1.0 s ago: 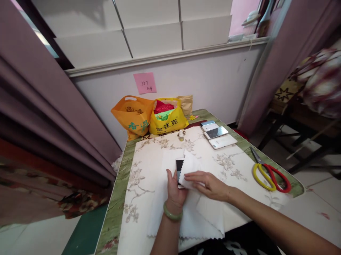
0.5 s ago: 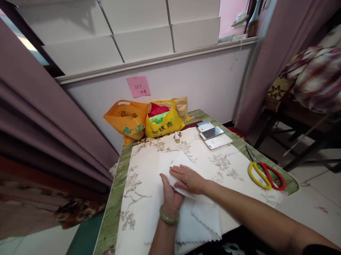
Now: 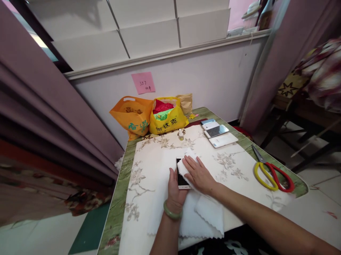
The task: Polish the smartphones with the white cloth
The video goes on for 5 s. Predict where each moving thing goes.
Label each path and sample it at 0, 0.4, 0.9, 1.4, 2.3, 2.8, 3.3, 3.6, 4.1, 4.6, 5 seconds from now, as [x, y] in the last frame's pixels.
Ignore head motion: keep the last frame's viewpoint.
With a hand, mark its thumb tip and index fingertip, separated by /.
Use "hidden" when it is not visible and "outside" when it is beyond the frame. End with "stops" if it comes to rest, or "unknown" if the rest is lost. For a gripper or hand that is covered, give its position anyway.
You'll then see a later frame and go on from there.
gold smartphone with black screen: [182, 174] [193, 178] [196, 170] [195, 155] [187, 158] [185, 156] [196, 166] [194, 163] [179, 151] [176, 164] [179, 171]
white cloth with zigzag edges: [192, 203] [197, 200] [202, 192] [201, 183] [202, 192] [203, 194] [200, 194] [202, 194] [201, 194] [199, 188] [197, 202]
left hand: [173, 167]/[183, 162] [191, 171]/[194, 167] [197, 159]/[194, 166] [193, 147]/[193, 153] [189, 158]/[194, 170] [191, 158]/[197, 165] [187, 161]/[189, 168] [192, 158]/[191, 167] [175, 149]/[177, 157] [172, 161]/[173, 157] [167, 167]/[180, 166]
right hand: [186, 173]/[182, 159] [189, 156]/[190, 162] [198, 148]/[197, 156] [200, 146]/[196, 152] [199, 149]/[195, 155] [197, 152]/[194, 158] [199, 149]/[196, 155] [197, 151]/[193, 154] [189, 158]/[189, 163] [209, 149]/[199, 153] [188, 171]/[182, 162]

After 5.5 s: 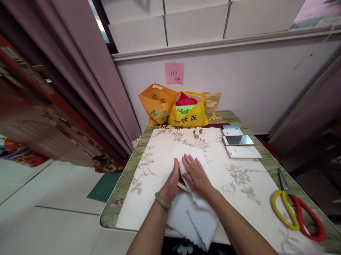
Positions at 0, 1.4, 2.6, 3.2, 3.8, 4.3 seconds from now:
gold smartphone with black screen: [182, 181] [191, 159] hidden [186, 175] hidden hidden
left hand: [179, 158]/[194, 164] [189, 156]/[186, 153] unknown
right hand: [184, 175]/[182, 159] [199, 160]/[201, 168] [187, 176]/[180, 165] [195, 164]/[196, 152] [184, 187]/[181, 170] [180, 171]/[179, 157]

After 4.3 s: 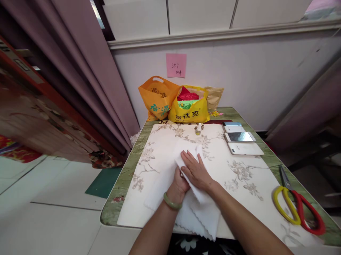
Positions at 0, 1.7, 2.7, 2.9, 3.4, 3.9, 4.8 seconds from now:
gold smartphone with black screen: hidden hidden hidden [187, 177] [200, 169] [208, 163] [198, 165]
white cloth with zigzag edges: [194, 196] [193, 193] [192, 197] [195, 196] [203, 194] [207, 193] [204, 195]
left hand: [185, 161]/[189, 156] [185, 163]/[190, 160] [189, 169]/[192, 165] [189, 160]/[200, 162] [205, 168]/[206, 161] [205, 169]/[209, 169] [199, 168]/[199, 169]
right hand: [183, 168]/[181, 154] [177, 166]/[176, 152] [183, 173]/[180, 158] [185, 160]/[186, 148] [207, 149]/[204, 154] [213, 146]/[211, 149] [207, 151]/[201, 157]

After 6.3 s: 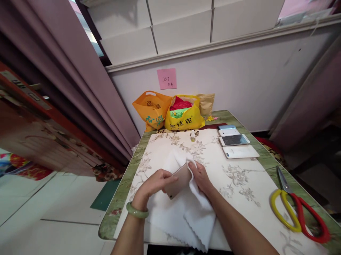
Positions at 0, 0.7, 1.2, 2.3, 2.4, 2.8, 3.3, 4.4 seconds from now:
gold smartphone with black screen: [178, 181] [188, 174] [180, 155] [179, 189] [180, 188] [188, 176] [181, 156] [179, 184]
left hand: [179, 177]/[174, 186] [189, 165]/[183, 175] [178, 151]/[179, 161] [186, 184]/[181, 190] [188, 182]/[183, 189] [190, 168]/[183, 178] [180, 153]/[180, 163] [186, 178]/[179, 184]
right hand: [191, 163]/[188, 167] [198, 157]/[192, 160] [188, 164]/[186, 166] [186, 168]/[186, 175] [190, 164]/[189, 172] [198, 157]/[194, 163] [190, 162]/[187, 165] [189, 165]/[188, 170]

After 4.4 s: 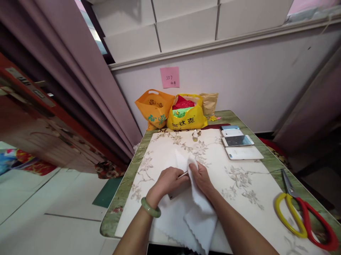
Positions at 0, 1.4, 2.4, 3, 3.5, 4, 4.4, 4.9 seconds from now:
gold smartphone with black screen: [180, 184] [195, 173] [185, 183] [182, 185] [191, 165] [186, 159] [192, 160] [188, 168]
white cloth with zigzag edges: [193, 205] [193, 207] [197, 196] [194, 203] [198, 201] [196, 204] [197, 201] [192, 201]
left hand: [188, 178]/[181, 184] [191, 178]/[193, 164] [184, 176]/[183, 182] [184, 172]/[186, 177] [192, 161]/[193, 168] [184, 155]/[186, 161] [190, 159]/[190, 164] [178, 159]/[182, 164]
right hand: [190, 165]/[190, 170] [191, 162]/[188, 163] [215, 153]/[198, 151] [195, 161]/[196, 170] [203, 156]/[199, 162] [195, 163]/[192, 169] [196, 163]/[194, 166] [201, 159]/[199, 164]

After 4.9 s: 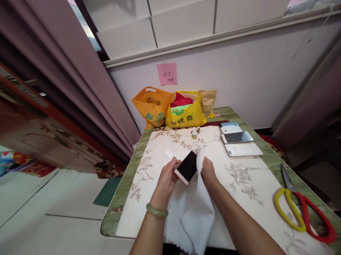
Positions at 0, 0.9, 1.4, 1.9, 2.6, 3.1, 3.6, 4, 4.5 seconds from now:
gold smartphone with black screen: [188, 166] [180, 163] [177, 167] [187, 178] [192, 174] [172, 178] [162, 178] [184, 158] [190, 167]
white cloth with zigzag edges: [192, 199] [193, 201] [195, 204] [196, 203] [195, 200] [196, 192] [197, 186] [192, 181] [186, 190]
left hand: [177, 158]/[181, 162] [181, 163]/[180, 166] [180, 164]/[181, 162] [190, 172]/[191, 174] [193, 164]/[195, 168] [170, 166]/[170, 166] [163, 166]/[161, 169] [181, 148]/[184, 151] [188, 159]/[189, 162]
right hand: [201, 157]/[198, 162] [196, 159]/[193, 164] [190, 164]/[189, 168] [197, 161]/[197, 166] [202, 159]/[199, 165] unknown

